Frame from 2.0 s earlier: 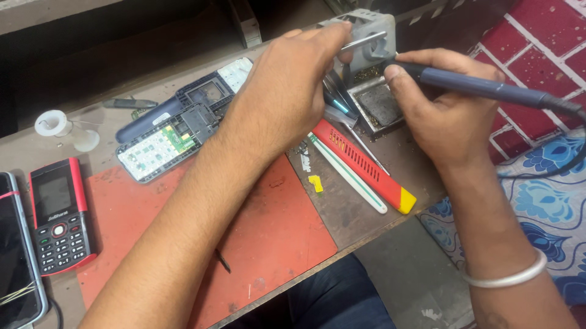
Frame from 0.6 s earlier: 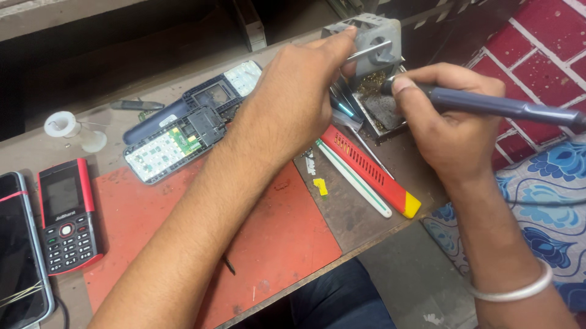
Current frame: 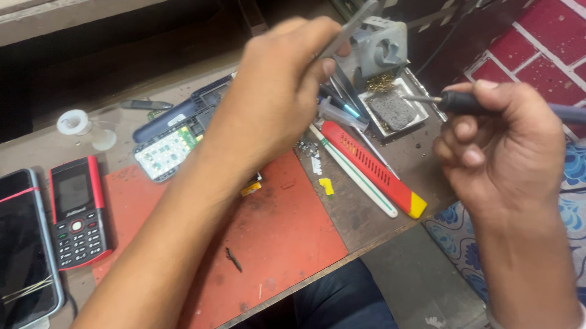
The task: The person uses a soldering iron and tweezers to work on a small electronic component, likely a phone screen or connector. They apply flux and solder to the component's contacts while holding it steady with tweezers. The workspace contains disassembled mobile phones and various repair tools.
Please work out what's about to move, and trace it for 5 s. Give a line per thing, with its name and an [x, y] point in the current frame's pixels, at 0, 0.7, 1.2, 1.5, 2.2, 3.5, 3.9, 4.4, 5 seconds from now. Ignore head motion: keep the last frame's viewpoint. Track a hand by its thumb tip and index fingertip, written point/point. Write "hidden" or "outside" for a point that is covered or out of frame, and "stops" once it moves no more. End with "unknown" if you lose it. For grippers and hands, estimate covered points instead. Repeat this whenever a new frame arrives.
blue-grey soldering iron: [508, 108] [386, 174] [379, 179] [378, 178] [374, 181] stops
metal tweezers: [337, 41] [203, 140] [218, 160] stops
small LCD screen with orange flex cable: [252, 181] [252, 181] [245, 171] stops
left hand: [334, 60]/[347, 38] [220, 166]/[215, 160] [233, 180]/[229, 181] [237, 180]/[226, 187] stops
right hand: [493, 87]/[463, 96] [307, 171]/[307, 156] [309, 190]/[303, 175] [307, 189]/[305, 177] [304, 191]/[303, 178] [304, 192]/[300, 180] stops

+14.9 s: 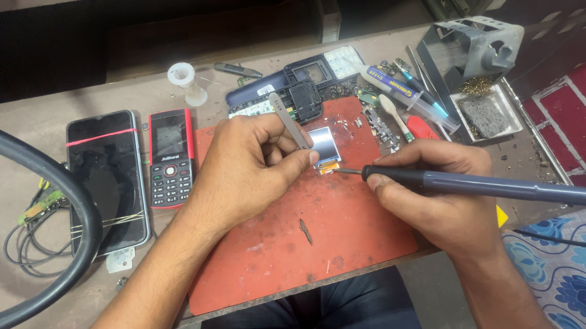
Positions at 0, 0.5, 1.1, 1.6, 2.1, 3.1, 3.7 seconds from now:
blue-grey soldering iron: [461, 183] [472, 184] [492, 193] [515, 187] [521, 186] [518, 186] [518, 190]
metal tweezers: [297, 133] [295, 133] [297, 123] [321, 154] [335, 149] [298, 157] [301, 148]
small LCD screen with orange flex cable: [323, 148] [322, 149] [324, 150] [333, 158] [346, 142] [329, 151] [337, 145]
left hand: [311, 156]/[300, 158] [308, 157]/[300, 158] [287, 140]/[308, 132] [304, 158]/[350, 138] [332, 149]/[340, 140] [311, 175]/[315, 150] [318, 165]/[320, 138]
right hand: [378, 181]/[377, 171] [387, 176]/[386, 168] [413, 156]/[413, 141] [435, 143]/[440, 127] [442, 138]/[445, 122] [438, 140]/[444, 124] [430, 147]/[432, 135]

